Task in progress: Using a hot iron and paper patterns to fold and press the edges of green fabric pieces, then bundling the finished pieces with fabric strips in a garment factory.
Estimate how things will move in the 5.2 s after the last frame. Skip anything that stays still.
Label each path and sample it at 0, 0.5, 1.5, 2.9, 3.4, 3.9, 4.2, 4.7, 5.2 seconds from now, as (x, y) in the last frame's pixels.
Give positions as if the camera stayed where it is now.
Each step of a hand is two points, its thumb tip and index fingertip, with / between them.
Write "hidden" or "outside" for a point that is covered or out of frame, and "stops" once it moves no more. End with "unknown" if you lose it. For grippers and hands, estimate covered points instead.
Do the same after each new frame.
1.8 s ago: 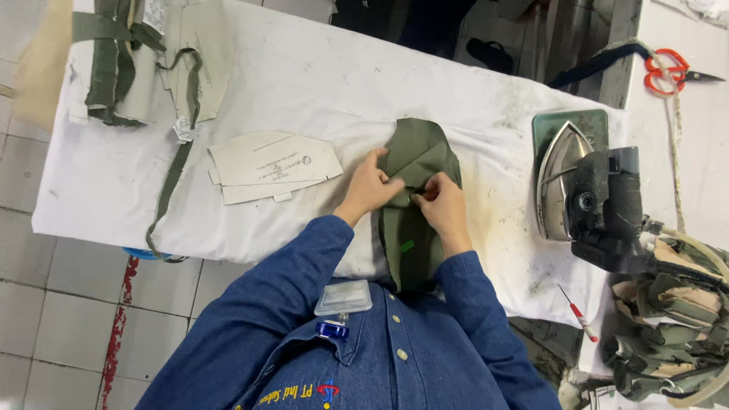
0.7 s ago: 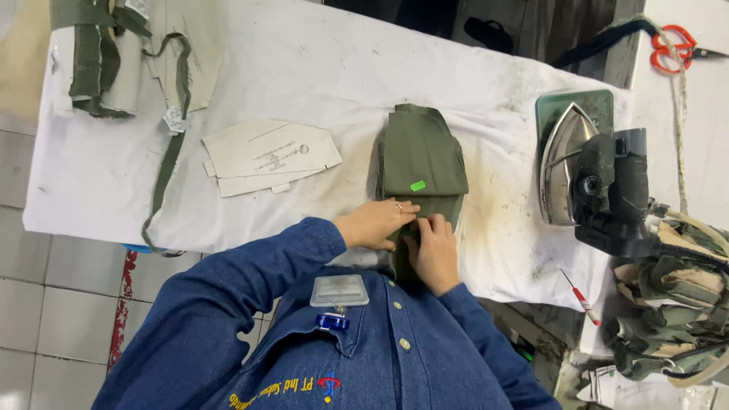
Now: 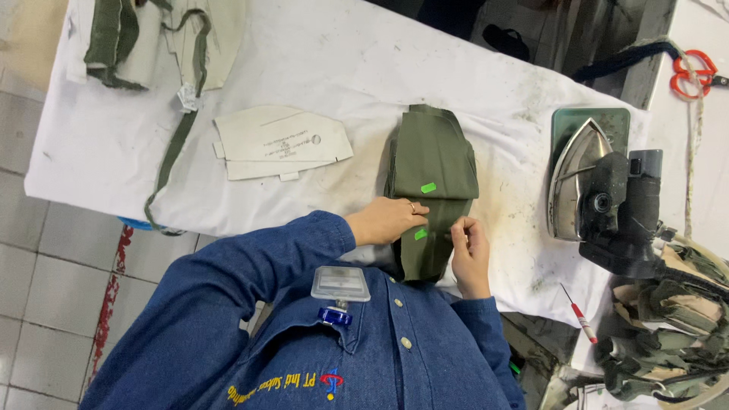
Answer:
olive green fabric piece: (431, 239) (431, 236) (431, 158) hidden hidden hidden hidden hidden hidden
olive green fabric piece: hidden hidden (421, 241) (432, 159) (432, 159) (432, 159) (432, 159) (432, 159) hidden
olive green fabric piece: hidden hidden hidden (422, 241) (422, 241) (422, 241) (422, 241) (431, 239) (431, 156)
bright green sticker: (420, 235) (458, 230) (422, 183) hidden hidden hidden hidden hidden hidden
bright green sticker: hidden hidden hidden (406, 238) (406, 238) (426, 234) (438, 232) (460, 228) (419, 188)
left hand: (395, 239)/(422, 225) (401, 228)/(422, 220) (400, 255)/(421, 229) (397, 255)/(421, 222) (394, 254)/(421, 221) (394, 255)/(420, 221) (394, 256)/(421, 221) (399, 241)/(422, 226) (413, 167)/(398, 162)
right hand: (454, 230)/(452, 232) (466, 235)/(466, 236) (424, 239)/(430, 239) (414, 244)/(421, 238) (415, 246)/(425, 236) (415, 246)/(419, 240) (412, 251)/(421, 234) (465, 236)/(469, 238) (428, 194)/(449, 183)

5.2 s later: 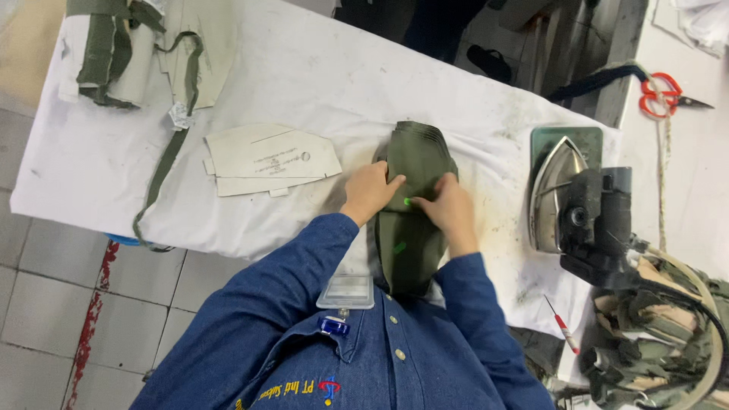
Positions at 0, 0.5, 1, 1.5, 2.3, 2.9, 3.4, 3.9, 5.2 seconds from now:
olive green fabric piece: (410, 253) (405, 255) (422, 179) (416, 171) (420, 171) hidden hidden hidden hidden
olive green fabric piece: hidden hidden (409, 251) (409, 251) (417, 250) (421, 170) (421, 170) hidden hidden
olive green fabric piece: hidden hidden hidden hidden hidden (410, 255) (409, 253) (426, 207) hidden
olive green fabric piece: hidden hidden hidden hidden hidden hidden hidden (408, 264) (421, 168)
bright green sticker: (400, 247) (421, 232) (447, 214) (416, 203) (418, 202) hidden hidden hidden hidden
bright green sticker: hidden hidden (398, 246) (398, 246) (457, 227) (416, 202) (416, 202) hidden hidden
bright green sticker: hidden hidden hidden hidden hidden (399, 245) (428, 235) (466, 223) hidden
left hand: (402, 181)/(387, 176) (399, 247)/(407, 236) (398, 175)/(393, 175) (384, 176)/(382, 186) (394, 231)/(413, 224) (403, 213)/(413, 201) (388, 261)/(410, 230) (402, 200)/(407, 197) (404, 191)/(403, 170)
right hand: (417, 207)/(437, 196) (404, 254)/(411, 246) (452, 222)/(461, 221) (427, 208)/(441, 211) (459, 237)/(462, 240) (421, 240)/(430, 232) (402, 250)/(410, 245) (469, 227)/(478, 229) (428, 220)/(443, 215)

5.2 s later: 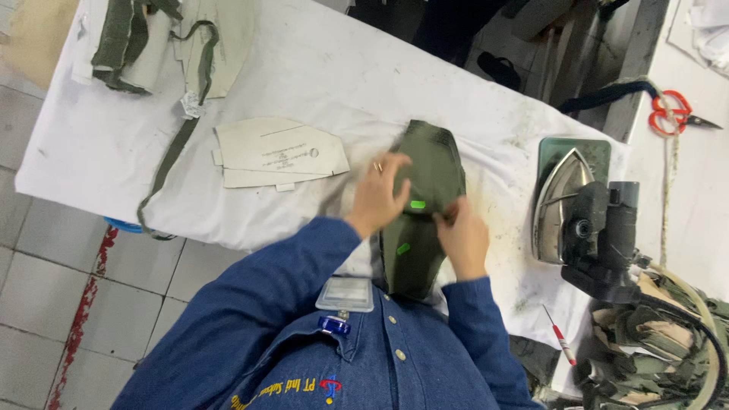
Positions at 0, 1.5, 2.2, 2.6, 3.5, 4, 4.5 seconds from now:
olive green fabric piece: hidden (411, 259) (427, 175) (428, 171) (425, 174) hidden hidden
olive green fabric piece: hidden hidden (410, 256) (410, 256) (419, 256) (428, 171) (425, 175)
bright green sticker: hidden hidden (433, 213) (422, 203) (422, 203) hidden hidden
bright green sticker: hidden hidden hidden hidden hidden (403, 245) (427, 238)
left hand: (409, 193)/(410, 172) (395, 262)/(413, 235) (403, 181)/(395, 191) (403, 204)/(405, 192) (394, 244)/(407, 240) (404, 195)/(410, 176) (392, 256)/(414, 233)
right hand: (431, 224)/(446, 219) (425, 246)/(429, 246) (435, 212)/(446, 216) (439, 222)/(447, 225) (455, 240)/(457, 245) (439, 227)/(446, 219) (433, 244)/(434, 246)

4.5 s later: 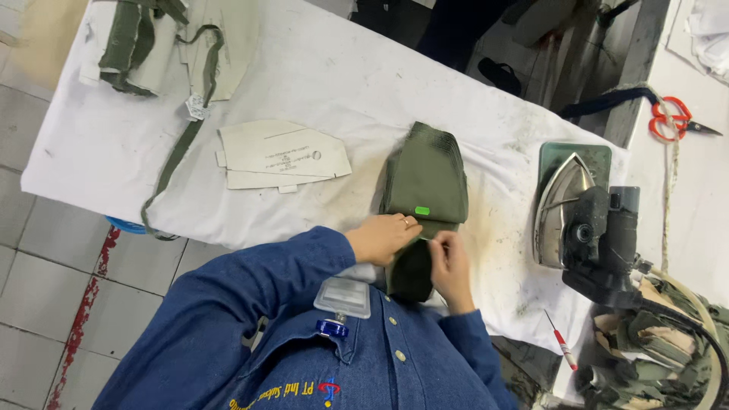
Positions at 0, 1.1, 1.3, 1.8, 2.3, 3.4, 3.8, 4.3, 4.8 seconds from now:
olive green fabric piece: (413, 262) (429, 176) (429, 176) hidden hidden hidden hidden hidden hidden
olive green fabric piece: hidden (411, 262) (420, 256) (433, 174) (430, 177) hidden hidden hidden hidden
olive green fabric piece: hidden hidden hidden (414, 256) (407, 261) (430, 176) (431, 176) hidden hidden
olive green fabric piece: hidden hidden hidden hidden hidden (414, 259) (411, 259) (433, 178) (429, 178)
bright green sticker: (428, 240) (422, 206) (422, 206) hidden hidden hidden hidden hidden hidden
bright green sticker: hidden hidden (466, 237) (426, 203) (426, 203) hidden hidden hidden hidden
bright green sticker: hidden hidden hidden hidden hidden (402, 252) (422, 241) (450, 225) (424, 209)
bright green sticker: hidden hidden hidden hidden hidden hidden hidden (401, 249) (408, 236)
left hand: (394, 258)/(415, 236) (389, 260)/(413, 238) (407, 227)/(420, 223) (411, 183)/(397, 179) (399, 253)/(413, 238) (401, 194)/(405, 176) (393, 256)/(412, 239) (407, 193)/(397, 197) (407, 227)/(417, 219)
right hand: (435, 246)/(436, 248) (418, 248)/(422, 249) (468, 244)/(472, 247) (441, 215)/(458, 215) (406, 255)/(416, 251) (446, 228)/(457, 226) (405, 256)/(413, 252) (454, 231)/(465, 231) (420, 248)/(426, 239)

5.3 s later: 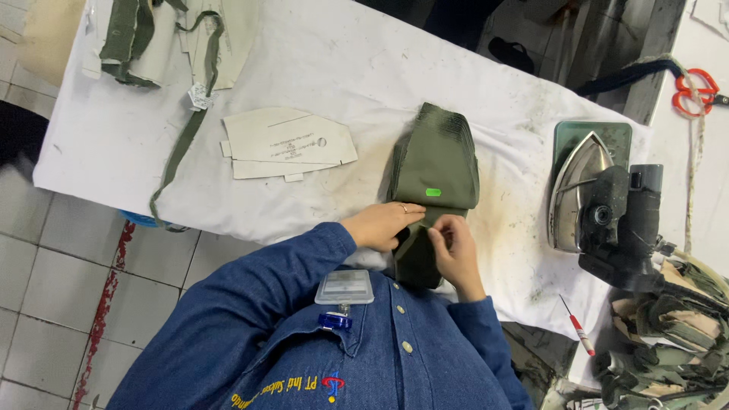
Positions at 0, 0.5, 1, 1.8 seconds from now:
olive green fabric piece: (423, 247) (440, 159) (440, 162) hidden
olive green fabric piece: hidden (422, 245) (419, 247) (441, 158)
bright green sticker: (426, 205) (434, 191) (438, 192) hidden
bright green sticker: hidden (409, 235) (419, 219) (436, 192)
left hand: (394, 240)/(421, 223) (414, 176)/(404, 175) (402, 236)/(420, 225) (412, 173)/(405, 165)
right hand: (433, 234)/(437, 234) (441, 198)/(452, 198) (415, 247)/(420, 237) (446, 199)/(464, 197)

